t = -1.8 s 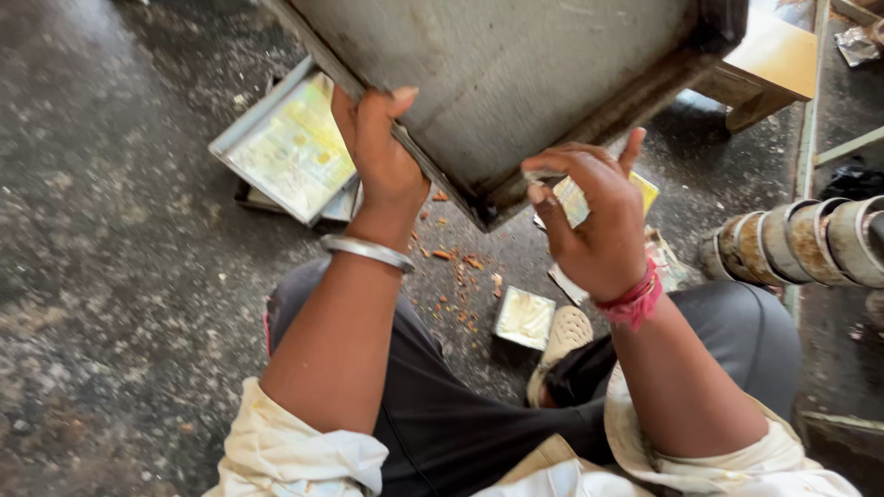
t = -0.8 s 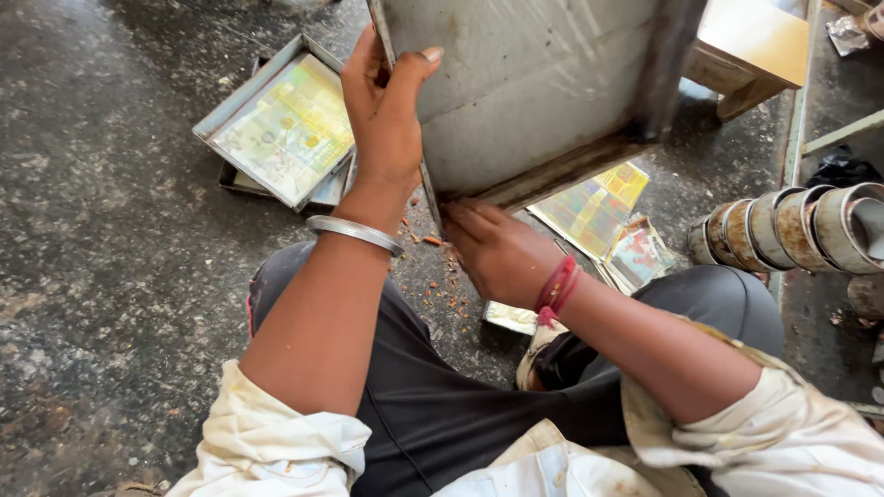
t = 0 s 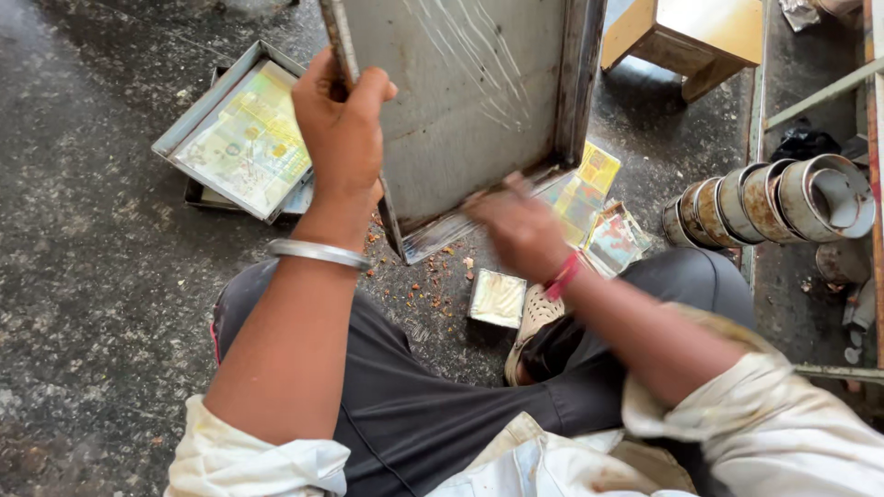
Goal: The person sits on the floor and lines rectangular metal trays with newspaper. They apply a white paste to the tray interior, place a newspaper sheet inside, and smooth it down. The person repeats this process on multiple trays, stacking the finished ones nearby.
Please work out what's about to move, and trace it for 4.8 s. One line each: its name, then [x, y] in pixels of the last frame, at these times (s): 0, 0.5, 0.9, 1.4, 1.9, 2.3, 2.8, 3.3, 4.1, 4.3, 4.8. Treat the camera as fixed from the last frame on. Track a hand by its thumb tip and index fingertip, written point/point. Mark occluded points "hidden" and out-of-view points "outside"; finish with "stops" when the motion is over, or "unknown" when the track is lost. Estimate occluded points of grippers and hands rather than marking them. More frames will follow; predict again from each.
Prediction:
rectangular metal tray with paste streaks: [463, 97] [474, 87] [468, 82] outside [437, 81] [444, 58] [472, 57] [454, 70] [474, 72] [478, 78] [454, 118]
left hand: [380, 73]/[381, 66] [392, 66]/[390, 65] [390, 70]/[385, 66] [414, 90]/outside [395, 76]/[386, 68] [382, 83]/[370, 49] [403, 106]/[389, 74] [392, 114]/[376, 79] [422, 109]/[405, 97] [417, 108]/[403, 99] [403, 91]/[389, 69]
right hand: [484, 222]/[465, 214] [488, 239]/[468, 234] [547, 192]/[533, 183] [552, 140]/[518, 120] [454, 194]/[459, 114] [519, 199]/[513, 176] [534, 151]/[542, 106] [533, 176]/[544, 119] [434, 280]/[426, 207] [440, 292]/[426, 203] [566, 204]/[567, 183]

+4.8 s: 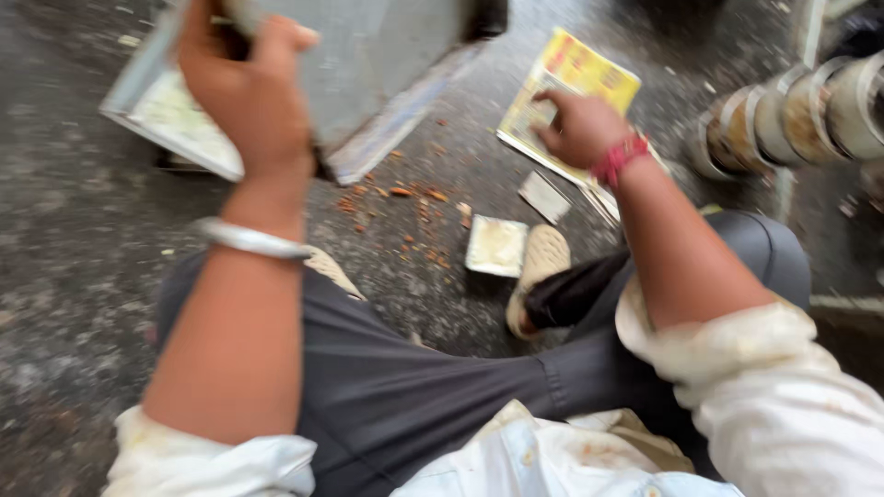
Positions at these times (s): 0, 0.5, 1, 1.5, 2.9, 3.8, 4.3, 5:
rectangular metal tray with paste streaks: [366, 55] [370, 55] [371, 95] [370, 69] [463, 81] [477, 89] [457, 75] [452, 57]
yellow printed newspaper sheet: [573, 90] [573, 90] [573, 90] [555, 51] [492, 86] [487, 77] [451, 84] [444, 74]
left hand: [290, 27]/outside [343, 50]/[333, 39] [345, 104]/[329, 89] [346, 78]/[336, 67] [440, 89]/[417, 91] [449, 93]/[428, 94] [405, 69]/[398, 73] [395, 57]/[387, 60]
right hand: [540, 137]/[540, 111] [534, 169]/[541, 165] [530, 125]/[528, 115] [526, 105]/[536, 95] [463, 75]/[474, 85] [462, 61]/[470, 68] [460, 74]/[493, 28] [456, 81]/[514, 14]

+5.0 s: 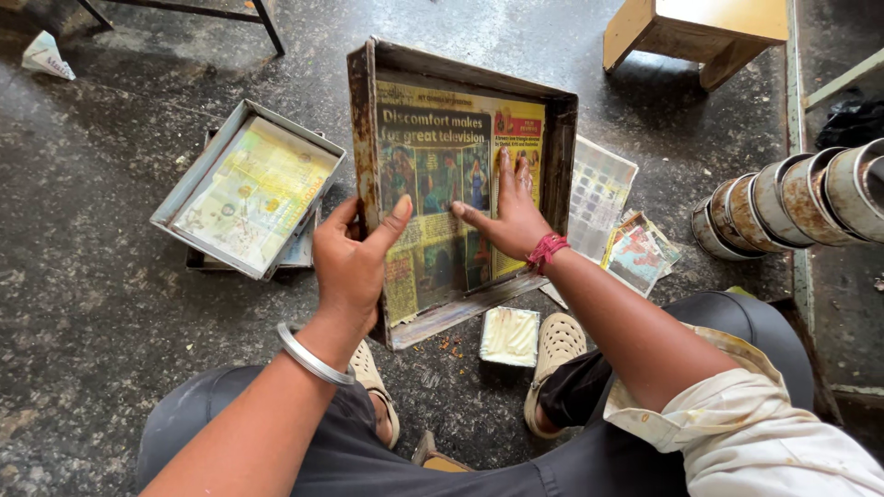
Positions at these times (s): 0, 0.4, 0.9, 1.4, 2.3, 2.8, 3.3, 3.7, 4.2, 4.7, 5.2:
rectangular metal tray with paste streaks: [459, 191] [446, 174] [392, 225] [255, 164] [260, 169] stops
yellow printed newspaper sheet: [453, 196] [440, 192] [363, 235] [250, 170] [266, 172] stops
rectangular metal tray with brown crust: [780, 359] [780, 359] [780, 359] [780, 359] [780, 359] [780, 359] [780, 359] [780, 359] [780, 359] [780, 359] [705, 354]
left hand: [405, 204]/[398, 201] [323, 201]/[335, 197] [405, 217]/[342, 162] [332, 199]/[302, 164] [305, 267]/[267, 204] unknown
right hand: [464, 203]/[517, 144] [566, 174]/[549, 187] [470, 197]/[469, 224] [343, 288]/[343, 301] [714, 195]/[716, 175] [725, 201]/[737, 173] [682, 198]/[694, 167] [693, 199]/[695, 171] [657, 190]/[662, 168] [743, 283]/[749, 289] [680, 361]/[685, 358]

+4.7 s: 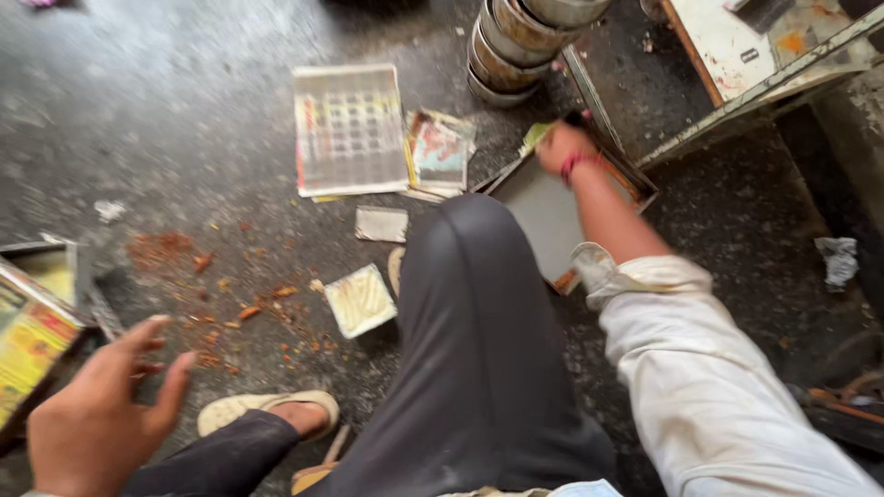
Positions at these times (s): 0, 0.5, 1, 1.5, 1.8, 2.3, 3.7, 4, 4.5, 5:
rectangular metal tray with brown crust: [559, 207] [559, 206] [518, 81] [157, 181] [118, 231] [127, 211] [150, 327] [166, 317] [99, 341] [87, 345]
flat metal scraper: [381, 224] [381, 224] [381, 224] [381, 224] [381, 224] [396, 217] [180, 163] [200, 138] [145, 208] [165, 136]
left hand: [188, 351]/[159, 301] [165, 354]/[112, 296] [150, 254]/[134, 233] [221, 253]/[164, 237] [165, 276]/[113, 263] [146, 248]/[58, 206] [117, 389]/outside [134, 376]/[24, 354] [151, 352]/[43, 341] [156, 358]/[22, 346]
right hand: [521, 140]/[533, 141] [526, 237]/[532, 230] [524, 42]/[525, 36] [192, 168]/[207, 185] [220, 219]/[227, 232] [403, 224]/[401, 191] [179, 148]/[179, 94] [171, 148]/[191, 101] [152, 175]/[152, 123] [146, 145]/[166, 121]

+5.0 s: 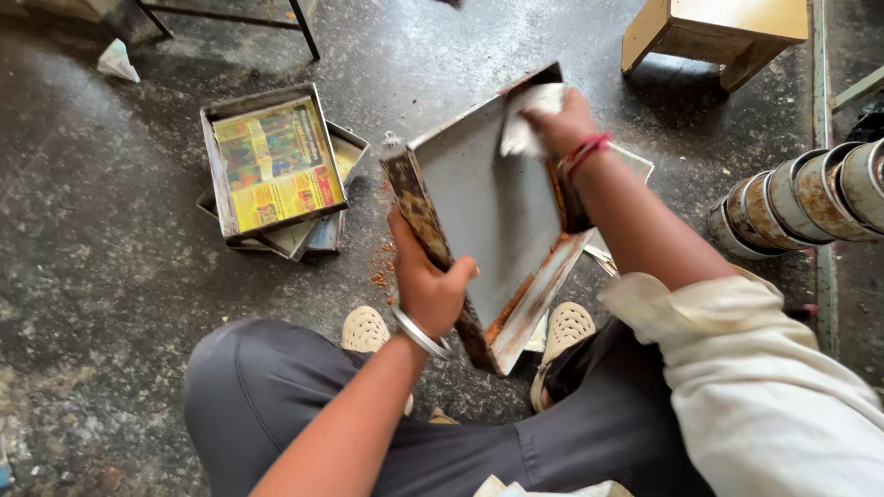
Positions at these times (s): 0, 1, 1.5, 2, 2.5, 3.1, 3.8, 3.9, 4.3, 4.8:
rectangular metal tray with brown crust: [490, 221] [530, 210] [524, 204] [532, 195] [535, 196] [522, 198] [507, 196] [505, 201] [510, 206] [512, 208]
flat metal scraper: [530, 120] [428, 116] [421, 181] hidden hidden hidden [561, 287] [578, 240] [599, 140] [588, 173]
left hand: [460, 252]/[406, 190] [410, 186]/[393, 102] [385, 141]/[405, 110] [398, 132]/[406, 100] [406, 133]/[411, 99] [397, 136]/[399, 103] [422, 162]/[404, 100] [423, 167]/[410, 101] [419, 177]/[413, 114] [415, 180]/[410, 117]
right hand: [505, 117]/[519, 108] [450, 110]/[458, 54] [407, 195]/[428, 171] [430, 298]/[417, 291] [425, 289]/[419, 282] [450, 293]/[441, 292] [563, 283]/[547, 271] [611, 233]/[590, 234] [606, 141]/[593, 135] [592, 177]/[600, 163]

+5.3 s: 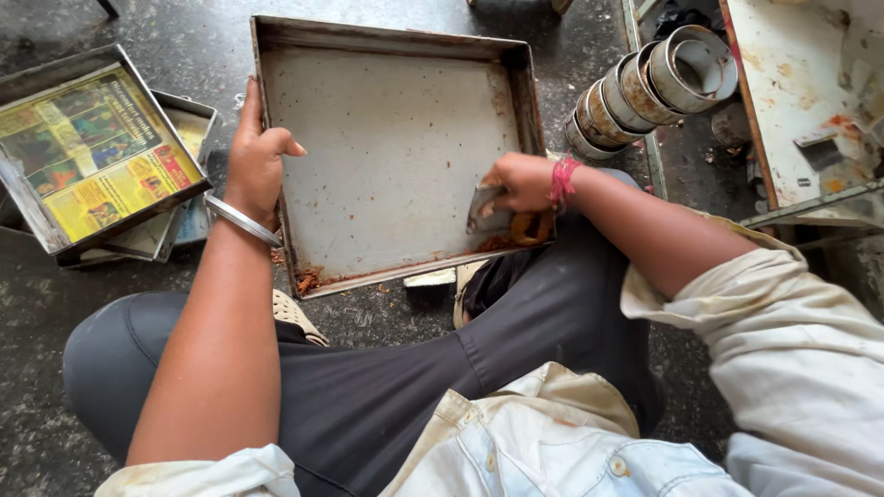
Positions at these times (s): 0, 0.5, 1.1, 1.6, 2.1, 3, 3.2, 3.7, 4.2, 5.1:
flat metal scraper: [485, 208] [470, 108] [493, 176] [471, 164] [487, 188] [458, 188] [476, 199] [461, 209] [446, 188] [419, 148]
left hand: [288, 145]/[257, 78] [285, 146]/[258, 68] [282, 145]/[255, 71] [276, 143]/[254, 66] [273, 144]/[252, 66] [289, 142]/[254, 65] [286, 145]/[253, 66] [285, 147]/[251, 65] [295, 134]/[258, 63] [301, 125]/[266, 60]
right hand: [490, 203]/[490, 196] [472, 113]/[480, 101] [485, 184]/[492, 186] [473, 184]/[474, 168] [493, 197]/[491, 189] [473, 199]/[468, 193] [483, 208]/[470, 201] [484, 215]/[474, 206] [548, 161]/[567, 109] [436, 119]/[428, 83]

